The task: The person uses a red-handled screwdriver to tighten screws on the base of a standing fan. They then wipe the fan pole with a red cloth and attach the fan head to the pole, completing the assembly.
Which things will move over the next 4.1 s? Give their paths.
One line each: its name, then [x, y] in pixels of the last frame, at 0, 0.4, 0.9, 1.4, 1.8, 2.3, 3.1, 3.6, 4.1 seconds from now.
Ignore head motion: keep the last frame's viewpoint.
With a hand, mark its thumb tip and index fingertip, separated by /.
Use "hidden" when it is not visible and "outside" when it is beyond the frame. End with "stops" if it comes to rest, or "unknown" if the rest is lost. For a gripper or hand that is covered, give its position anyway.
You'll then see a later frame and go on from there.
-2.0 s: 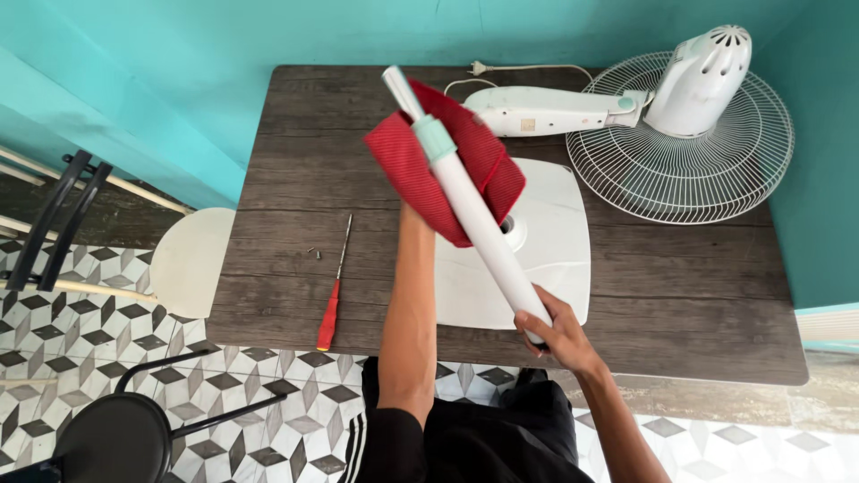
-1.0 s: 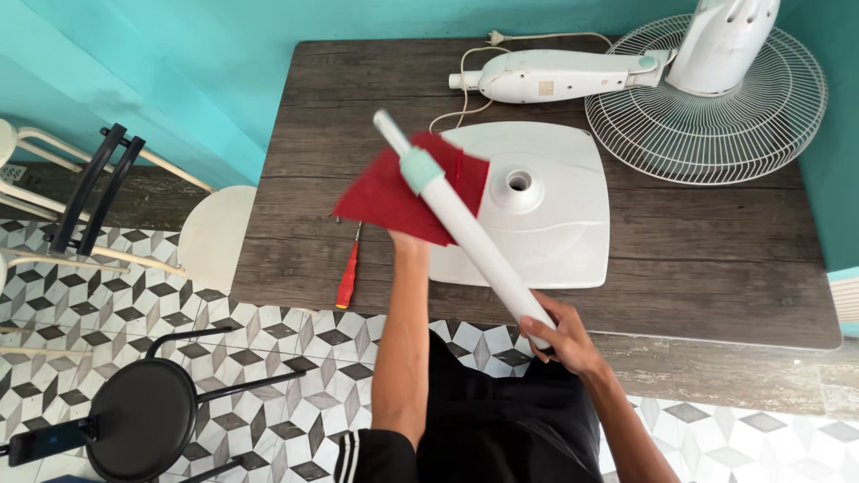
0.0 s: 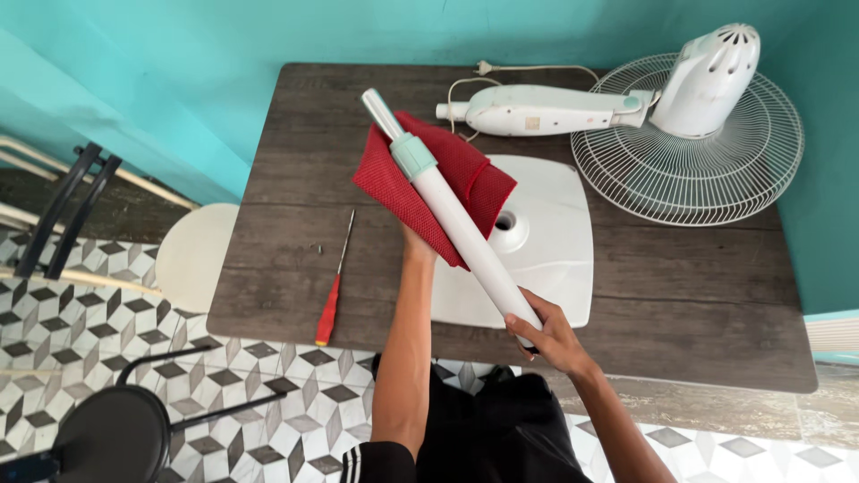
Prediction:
white fan pole with mint collar: [454, 221] [462, 221] [475, 211] [478, 202] [465, 213] [447, 219] [458, 231] [462, 218] [451, 223]
red cloth: [434, 185] [408, 125] [443, 143] [448, 150] [427, 144] [400, 162] [408, 185] [424, 179] [413, 163]
left hand: [407, 189]/[417, 175] [360, 103]/[388, 101] [406, 117]/[426, 121] [408, 127]/[435, 125] [372, 144]/[406, 124] [380, 180]/[396, 168] [376, 176]/[384, 168] [380, 169]/[399, 161] [357, 136]/[385, 135]
right hand: [507, 320]/[504, 291] [517, 313]/[516, 287] [521, 306]/[527, 279] [524, 305]/[533, 277] [535, 318]/[536, 284] [519, 321]/[518, 291] [526, 322]/[527, 289] [523, 317]/[523, 287] [506, 313]/[510, 282]

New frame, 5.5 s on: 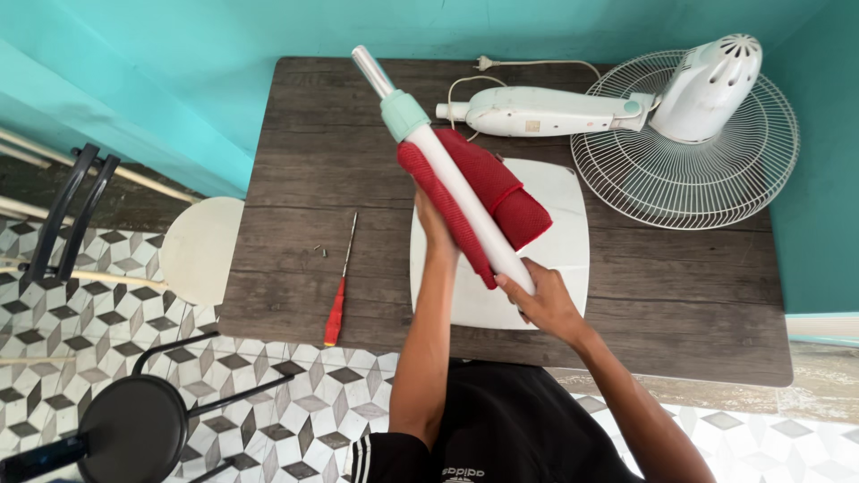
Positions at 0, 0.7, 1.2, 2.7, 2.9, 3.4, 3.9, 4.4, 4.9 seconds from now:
white fan pole with mint collar: [451, 178] [417, 210] [414, 217] [544, 172] [572, 166] [586, 154] [576, 156] [568, 163] [611, 135]
red cloth: [475, 201] [389, 179] [378, 173] [522, 267] [517, 278] [516, 275] [527, 273] [530, 282] [547, 262]
left hand: [416, 178]/[438, 165] [344, 175]/[361, 160] [342, 177]/[352, 162] [517, 233]/[523, 210] [523, 256]/[530, 231] [512, 251]/[525, 232] [519, 232]/[533, 218] [547, 272]/[536, 239] [557, 278]/[543, 231]
right hand: [497, 280]/[506, 281] [493, 301]/[498, 291] [488, 311]/[492, 305] [536, 164]/[535, 149] [588, 125]/[580, 117] [609, 108]/[603, 100] [572, 137]/[573, 117] [578, 134]/[583, 113] [636, 101]/[636, 78]

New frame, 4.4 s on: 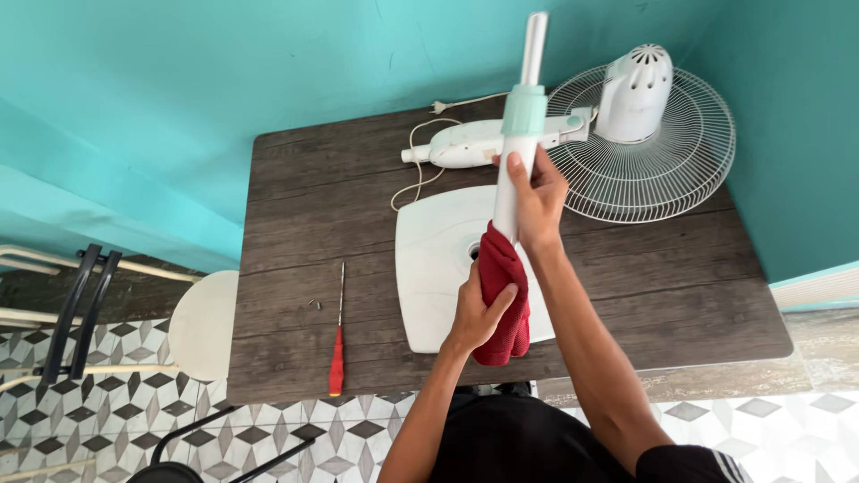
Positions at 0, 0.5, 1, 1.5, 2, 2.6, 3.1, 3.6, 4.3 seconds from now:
white fan pole with mint collar: [511, 181] [539, 152] [501, 169] [523, 161] [495, 197] [503, 197] [530, 172] [514, 174] [508, 181]
red cloth: [502, 295] [513, 274] [501, 262] [493, 284] [481, 254] [489, 269] [505, 254] [497, 227] [492, 239]
left hand: [515, 283]/[501, 254] [524, 287]/[505, 246] [517, 260]/[496, 228] [508, 298]/[475, 257] [493, 248]/[468, 217] [503, 296]/[466, 249] [516, 295]/[476, 243] [509, 266]/[471, 222] [504, 279]/[461, 220]
right hand: [512, 156]/[516, 136] [550, 120]/[549, 100] [502, 161]/[504, 140] [543, 138]/[525, 129] [515, 186]/[491, 176] [521, 177]/[497, 175] [542, 166]/[523, 157] [524, 176]/[498, 172] [514, 191]/[499, 162]

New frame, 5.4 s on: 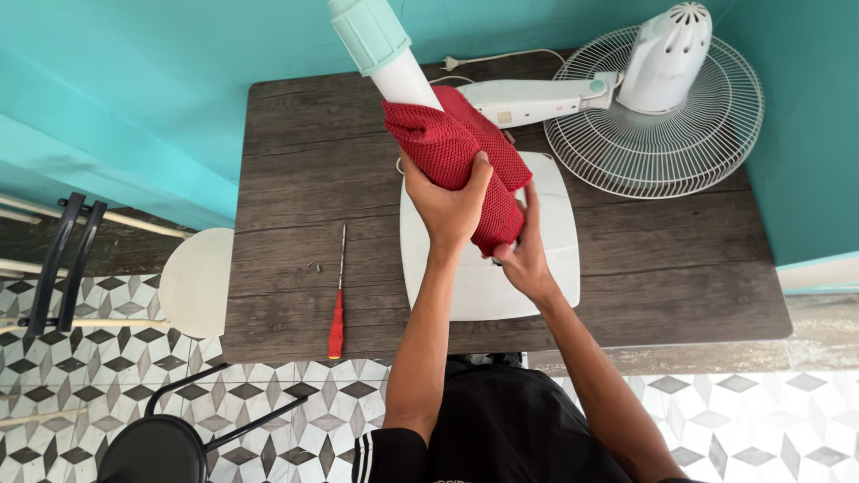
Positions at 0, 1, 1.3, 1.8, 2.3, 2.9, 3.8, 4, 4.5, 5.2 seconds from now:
white fan pole with mint collar: [423, 114] [400, 153] [401, 160] [407, 186] [417, 167] [384, 162] [361, 167] [361, 175] [370, 198] [407, 201]
red cloth: [459, 164] [436, 176] [453, 190] [433, 190] [449, 194] [408, 163] [391, 177] [376, 173] [389, 200] [393, 192]
left hand: [481, 155]/[435, 124] [413, 138]/[389, 125] [446, 160]/[398, 156] [405, 143]/[378, 142] [436, 181]/[411, 156] [401, 137]/[389, 134] [386, 184]/[387, 158] [363, 181]/[363, 153] [379, 211]/[391, 179] [378, 163]/[351, 158]
right hand: [501, 252]/[532, 177] [486, 259]/[515, 188] [492, 250]/[518, 188] [505, 258]/[511, 221] [490, 263]/[500, 232] [484, 245]/[484, 213] [484, 262]/[465, 242] [486, 264]/[461, 243] [491, 250]/[460, 265] [491, 283]/[493, 253]

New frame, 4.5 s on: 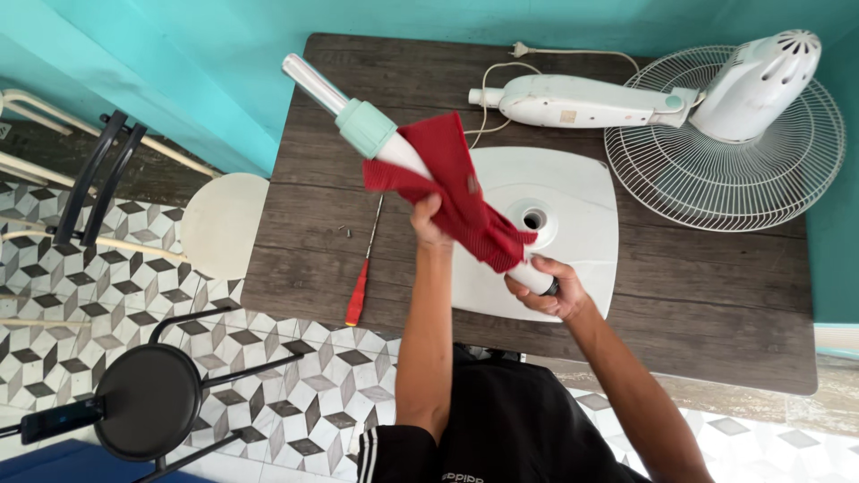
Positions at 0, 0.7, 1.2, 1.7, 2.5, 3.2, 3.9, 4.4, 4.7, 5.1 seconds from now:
white fan pole with mint collar: [427, 180] [458, 188] [467, 201] [486, 196] [523, 189] [497, 191] [527, 197] [473, 203] [498, 208] [490, 203]
red cloth: [446, 185] [451, 177] [428, 152] [453, 123] [505, 122] [458, 95] [523, 167] [429, 102] [460, 123] [441, 105]
left hand: [434, 195]/[452, 164] [443, 145]/[415, 134] [414, 111]/[383, 111] [430, 65]/[427, 62] [504, 86]/[499, 82] [421, 47]/[433, 38] [498, 130]/[509, 127] [391, 55]/[409, 53] [438, 101]/[444, 90] [412, 56]/[429, 63]
right hand: [541, 257]/[504, 265] [528, 288]/[535, 258] [547, 303]/[551, 262] [560, 317]/[564, 272] [562, 303]/[570, 256] [566, 331]/[539, 291] [556, 310]/[550, 269] [554, 349]/[533, 302] [551, 333]/[532, 293] [558, 337]/[539, 291]

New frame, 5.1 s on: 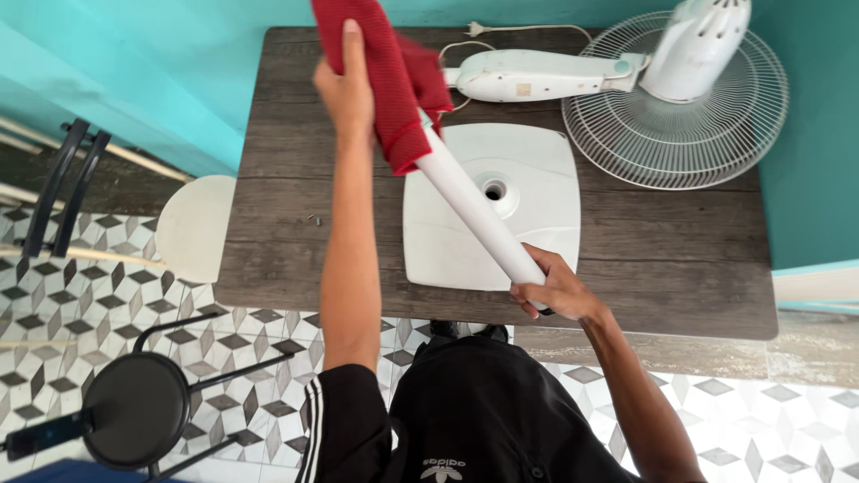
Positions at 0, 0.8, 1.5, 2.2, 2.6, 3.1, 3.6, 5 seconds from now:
white fan pole with mint collar: [443, 172] [456, 207] [431, 199] [457, 204] [453, 187] [464, 197] [477, 204] [533, 213]
red cloth: [384, 78] [399, 158] [361, 158] [375, 203] [369, 171] [418, 178] [426, 181] [441, 218]
left hand: [348, 29]/[368, 37] [464, 186]/[445, 171] [423, 161]/[386, 160] [422, 156]/[390, 189] [423, 154]/[387, 162] [491, 181]/[447, 174] [487, 191]/[453, 167] [467, 231]/[453, 207]
right hand: [517, 293]/[498, 253] [532, 289]/[521, 241] [536, 279]/[530, 236] [575, 226]/[569, 199] [563, 217]/[561, 189] [553, 214]/[555, 196] [537, 228]/[543, 206] [599, 195]/[601, 196]

